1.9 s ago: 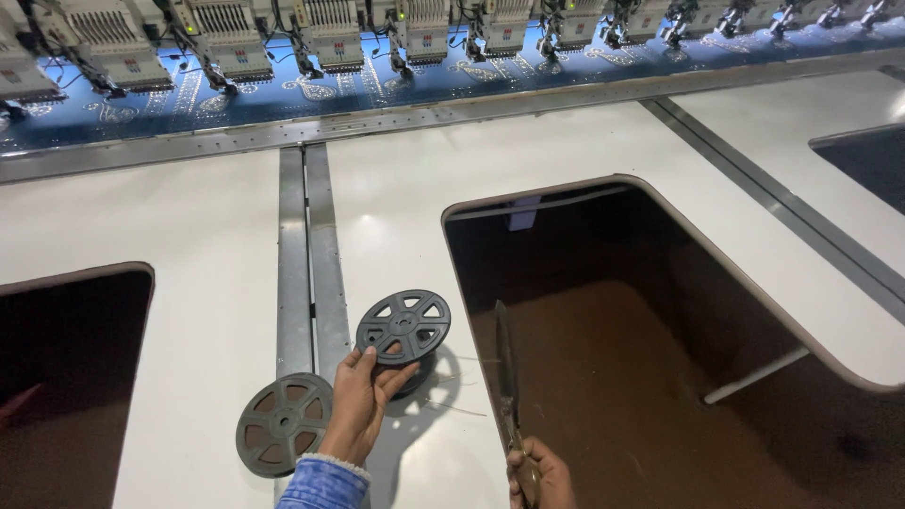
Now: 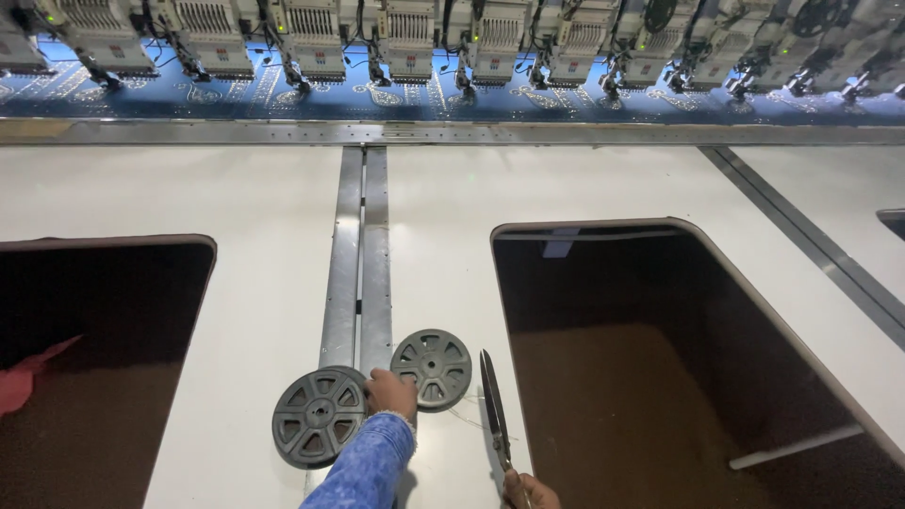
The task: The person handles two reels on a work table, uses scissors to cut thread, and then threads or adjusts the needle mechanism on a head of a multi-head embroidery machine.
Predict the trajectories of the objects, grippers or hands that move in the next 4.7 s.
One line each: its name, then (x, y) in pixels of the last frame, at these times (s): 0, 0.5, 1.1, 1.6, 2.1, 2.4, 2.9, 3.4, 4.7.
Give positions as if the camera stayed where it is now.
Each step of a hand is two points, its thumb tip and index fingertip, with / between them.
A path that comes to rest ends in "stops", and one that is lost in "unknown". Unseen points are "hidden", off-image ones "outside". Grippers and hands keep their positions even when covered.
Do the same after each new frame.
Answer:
large brass-handled scissors: hidden hidden (458, 422) (457, 412) (455, 420) (441, 431) (449, 417) (459, 406) (488, 377)
olive-grey plastic spoked reel: (431, 369) (403, 348) (341, 325) (328, 331) (300, 321) (289, 314) (313, 336) (347, 363) (370, 373)
left hand: (400, 376)/(385, 379) (381, 356)/(371, 351) (339, 350)/(330, 338) (343, 366)/(326, 339) (311, 346)/(311, 319) (303, 337)/(313, 318) (317, 357)/(322, 350) (355, 369)/(372, 375) (395, 400)/(392, 382)

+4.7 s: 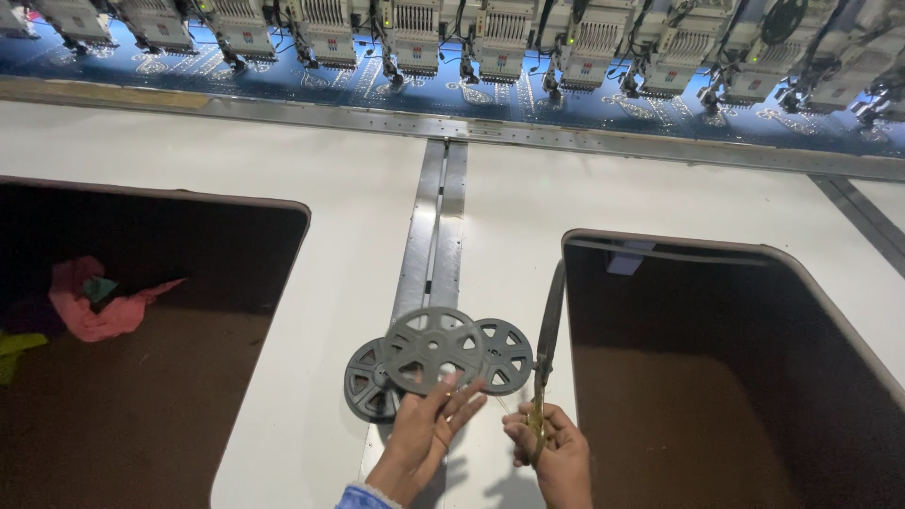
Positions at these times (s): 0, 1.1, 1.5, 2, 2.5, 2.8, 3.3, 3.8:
large brass-handled scissors: (542, 375) (477, 431) (483, 424) (485, 420) (486, 421) (486, 422) (491, 425) (505, 424)
olive-grey plastic spoked reel: (433, 348) (377, 323) (387, 330) (390, 332) (390, 333) (391, 332) (396, 333) (375, 383)
left hand: (453, 376)/(450, 360) (421, 335)/(417, 325) (429, 343)/(428, 332) (433, 344)/(433, 334) (432, 346)/(430, 335) (434, 346)/(432, 335) (438, 348)/(434, 338) (406, 394)/(411, 397)
right hand: (510, 427)/(520, 413) (471, 497)/(480, 492) (480, 475)/(485, 484) (486, 470)/(485, 478) (487, 468)/(485, 478) (490, 466)/(489, 479) (493, 469)/(496, 481) (510, 458)/(505, 483)

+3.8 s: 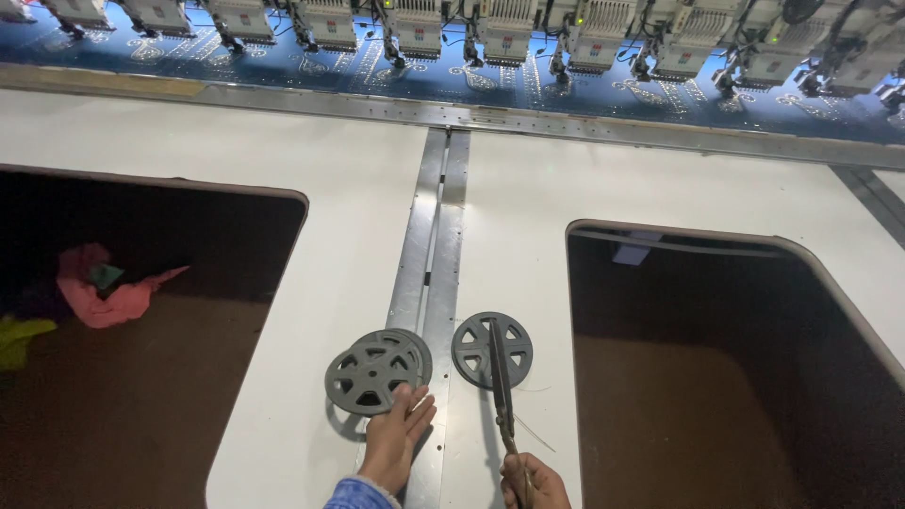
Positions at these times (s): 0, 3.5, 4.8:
large brass-handled scissors: (505, 418) (549, 434) hidden
dark plastic spoked reel: (492, 351) (477, 308) (427, 304)
left hand: (405, 387)/(410, 390) (467, 337)/(440, 307) (460, 337)/(447, 324)
right hand: (509, 452)/(504, 477) (559, 464)/(555, 467) unknown

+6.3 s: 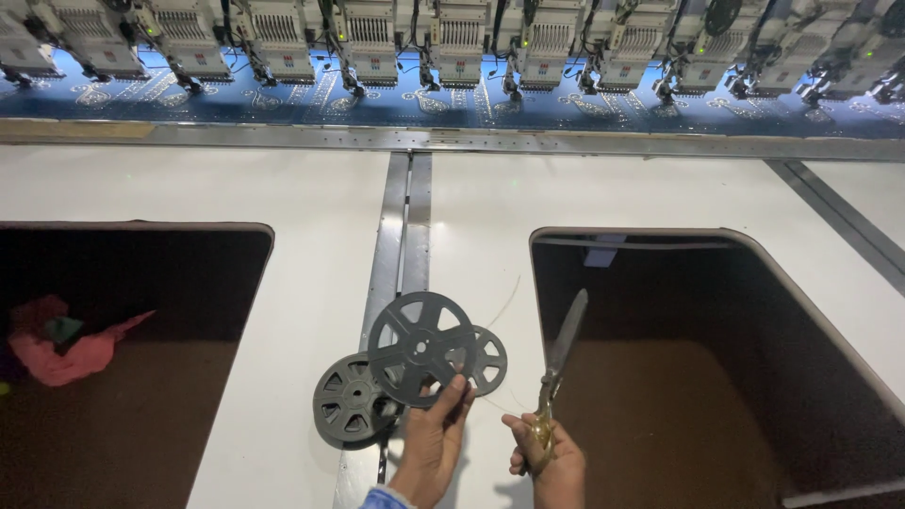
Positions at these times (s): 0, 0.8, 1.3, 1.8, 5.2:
large brass-handled scissors: (550, 385) (560, 365) (554, 360) (549, 357) hidden
dark plastic spoked reel: (421, 348) (460, 386) (455, 383) (454, 380) (404, 341)
left hand: (465, 383)/(446, 364) (442, 401)/(459, 409) (445, 407)/(456, 411) (437, 397)/(449, 396) (427, 356)/(434, 343)
right hand: (515, 421)/(522, 418) (523, 399)/(529, 399) (521, 390)/(527, 389) (513, 391)/(522, 390) unknown

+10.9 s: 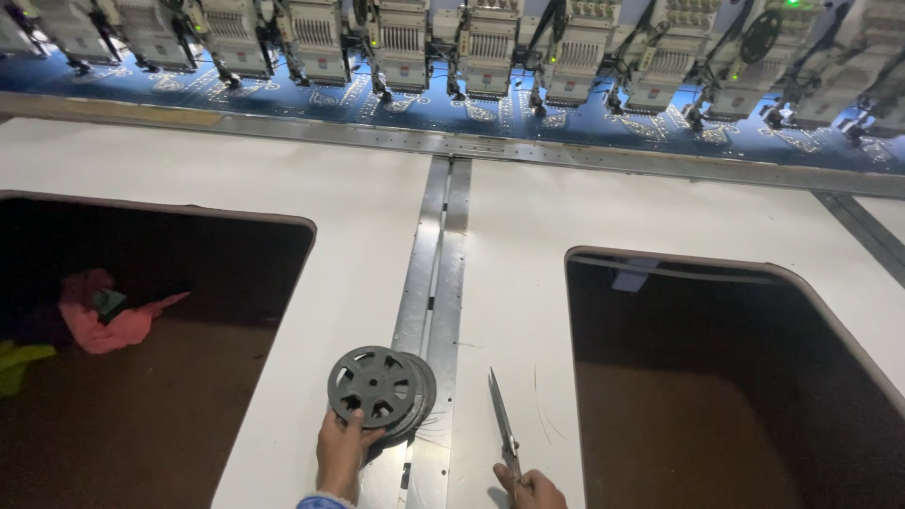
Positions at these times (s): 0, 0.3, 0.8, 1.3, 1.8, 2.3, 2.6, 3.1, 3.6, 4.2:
large brass-handled scissors: (509, 450) (513, 428) (511, 422) (514, 437) (514, 437) hidden hidden hidden hidden hidden
left hand: (358, 412)/(354, 404) (363, 417)/(342, 408) (367, 427)/(334, 417) (482, 398)/(471, 362) (767, 460)/(758, 409) outside unknown
right hand: (495, 460)/(528, 491) (507, 457)/(524, 470) (524, 464)/(517, 466) (597, 441)/(608, 419) outside outside unknown

